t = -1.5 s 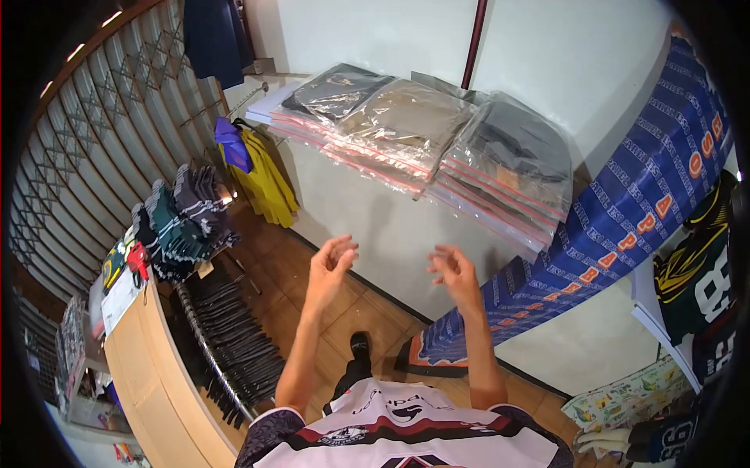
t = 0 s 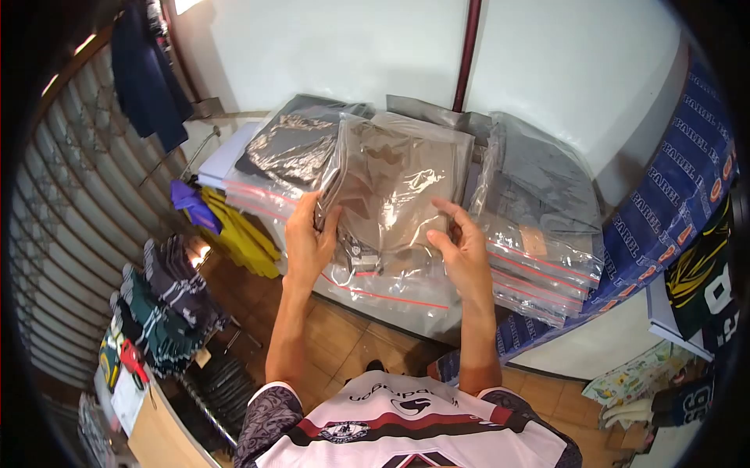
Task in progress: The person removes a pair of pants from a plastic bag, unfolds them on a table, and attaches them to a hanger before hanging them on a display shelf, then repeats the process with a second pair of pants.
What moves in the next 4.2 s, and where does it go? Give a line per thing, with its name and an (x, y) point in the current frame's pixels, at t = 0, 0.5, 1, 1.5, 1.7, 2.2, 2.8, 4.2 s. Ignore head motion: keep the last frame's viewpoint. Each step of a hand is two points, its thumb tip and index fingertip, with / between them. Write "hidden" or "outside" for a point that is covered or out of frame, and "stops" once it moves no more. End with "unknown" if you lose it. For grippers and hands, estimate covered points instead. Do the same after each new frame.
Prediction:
khaki pants: (393, 193) (378, 412) outside outside outside outside outside outside
clear plastic zip bag: (391, 207) (375, 401) outside outside outside outside outside outside
left hand: (335, 207)/(326, 197) (335, 440)/(325, 439) outside outside outside outside outside outside
right hand: (429, 235)/(432, 202) (442, 417)/(428, 392) outside outside outside outside outside outside

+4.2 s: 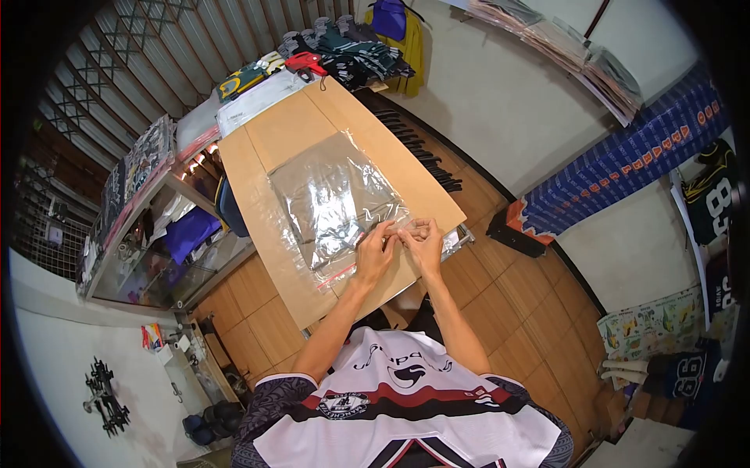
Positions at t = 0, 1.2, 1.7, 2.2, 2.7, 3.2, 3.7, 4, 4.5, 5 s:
left hand: (396, 237)/(392, 223) (400, 236)/(398, 227) (403, 232)/(401, 229) (396, 233)/(394, 226) (390, 241)/(386, 232) (375, 238)/(366, 227) (364, 252)/(358, 243) (356, 246)/(348, 238) (344, 251)/(337, 242) (305, 207)/(298, 204)
right hand: (401, 230)/(413, 224) (407, 230)/(407, 231) (410, 229)/(411, 232) (410, 229)/(410, 233) (400, 234)/(404, 239) (399, 237)/(402, 242) (387, 250)/(392, 253) stops

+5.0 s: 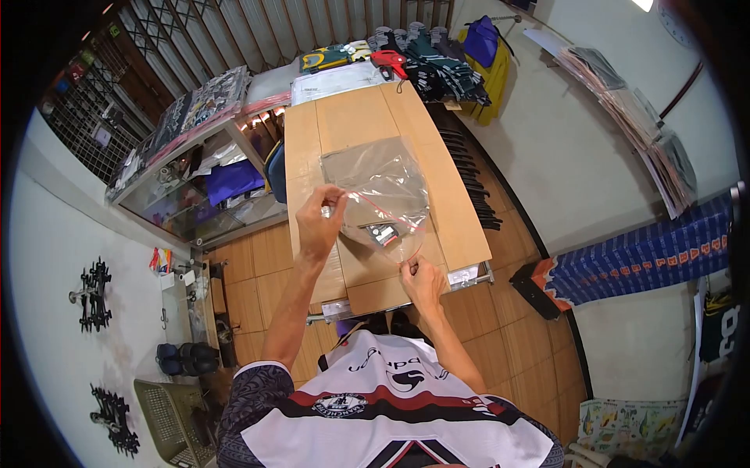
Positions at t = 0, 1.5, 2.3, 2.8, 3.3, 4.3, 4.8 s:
khaki pants: (375, 193) (395, 224) (389, 225) (390, 225) (384, 227) stops
clear plastic zip bag: (377, 199) (383, 206) (376, 207) (366, 145) (292, 94) (164, 309) (165, 242)
left hand: (345, 196)/(340, 191) (347, 166)/(333, 163) (316, 155)/(318, 158) (308, 67)/(310, 72) (209, 66)/(223, 67) (115, 293)/(121, 291) (130, 223)/(135, 223)
right hand: (405, 263)/(412, 269) (419, 278)/(420, 274) (391, 260)/(404, 233) (388, 260)/(402, 230) (386, 261)/(402, 231) (210, 276)/(211, 271) (207, 201)/(207, 204)

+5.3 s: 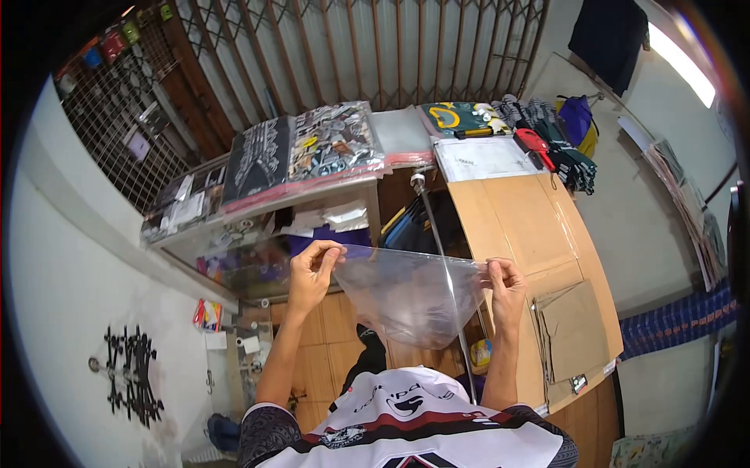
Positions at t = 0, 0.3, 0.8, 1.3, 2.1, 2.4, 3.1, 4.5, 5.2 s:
clear plastic zip bag: (410, 292) (415, 218) (437, 146) (417, 116) (398, 129) (402, 110) (397, 121) (402, 136) (402, 136)
left hand: (335, 249)/(340, 248) (358, 176)/(361, 177) (391, 104)/(393, 111) (384, 73)/(386, 78) (366, 98)/(364, 102) (391, 109)/(390, 105) (395, 181)/(400, 169) (368, 292)/(380, 277) (467, 457)/(485, 446)
right hand: (493, 262)/(486, 262) (502, 199)/(499, 204) (496, 132)/(495, 137) (455, 74)/(461, 75) (374, 154)/(387, 133) (404, 130)/(411, 119) (406, 150)/(415, 136) (400, 316)/(408, 313) outside

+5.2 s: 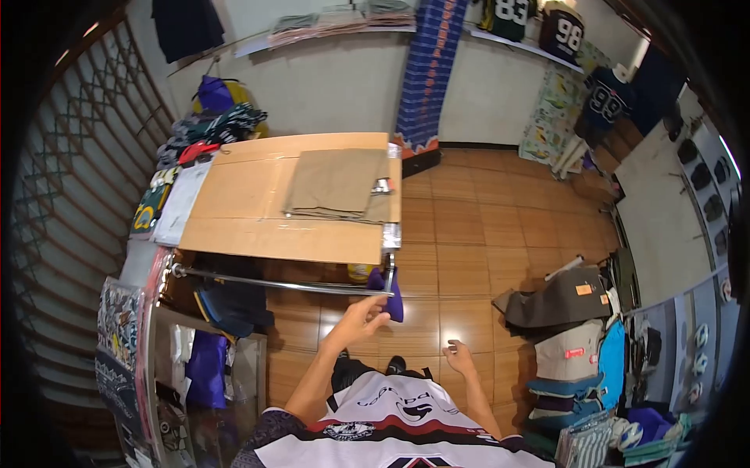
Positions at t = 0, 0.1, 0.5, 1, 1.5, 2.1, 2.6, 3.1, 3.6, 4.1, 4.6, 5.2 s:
khaki pants: (336, 184) (336, 184) (336, 184) (336, 184) (336, 184) (332, 186) (323, 196) (311, 190) (308, 188) (317, 180) (337, 185) (307, 192)
left hand: (388, 317)/(386, 296) (400, 302)/(398, 281) (387, 217)/(366, 194) (391, 200)/(361, 188) (384, 183)/(352, 184) (379, 167)/(352, 180) (348, 180)/(323, 196) (303, 191)/(262, 198) (283, 183)/(260, 192) (346, 166)/(342, 167) (384, 168)/(370, 171) (389, 185)/(368, 186)
right hand: (443, 350)/(449, 341) (459, 348)/(465, 340) (477, 313)/(480, 307) (472, 221)/(473, 219) (410, 147)/(406, 148) (331, 149)/(318, 146) (326, 163)/(310, 151) (353, 176)/(335, 157) (347, 182)/(332, 163) (361, 125)/(351, 144) (384, 139)/(379, 130) (378, 178)/(360, 164)

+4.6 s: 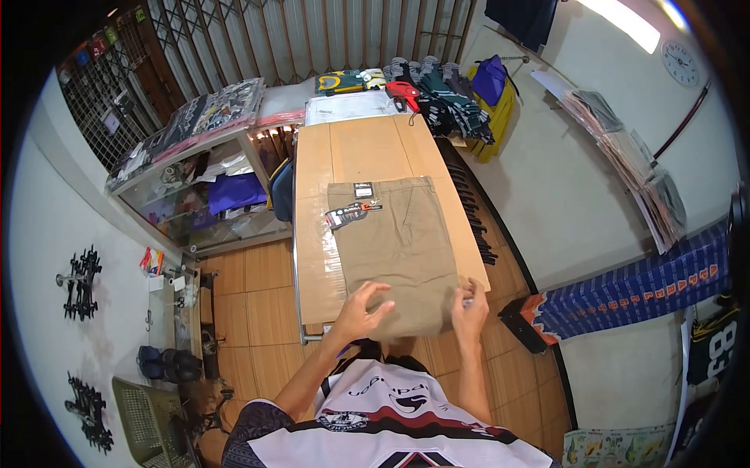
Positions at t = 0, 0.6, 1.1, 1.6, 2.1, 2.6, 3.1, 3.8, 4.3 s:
khaki pants: (396, 255) (387, 226) stops
black clip hanger: hidden hidden hidden (90, 284) (90, 284) (90, 284) (90, 284) (91, 292) (114, 280)
left hand: (392, 305)/(388, 288) (397, 316)/(388, 292) (278, 389)/(277, 378) (193, 415)/(189, 407) (149, 373)/(147, 367) (109, 334)/(109, 331) (91, 315)/(91, 319) (86, 315)/(95, 309) (105, 297)/(109, 297)
right hand: (460, 291)/(471, 280) (407, 300)/(418, 273) (310, 332)/(310, 310) (198, 381)/(192, 371) (152, 345)/(148, 337) (123, 311)/(123, 307) (96, 291)/(100, 288) (88, 285)/(88, 284) (115, 283)/(116, 283)

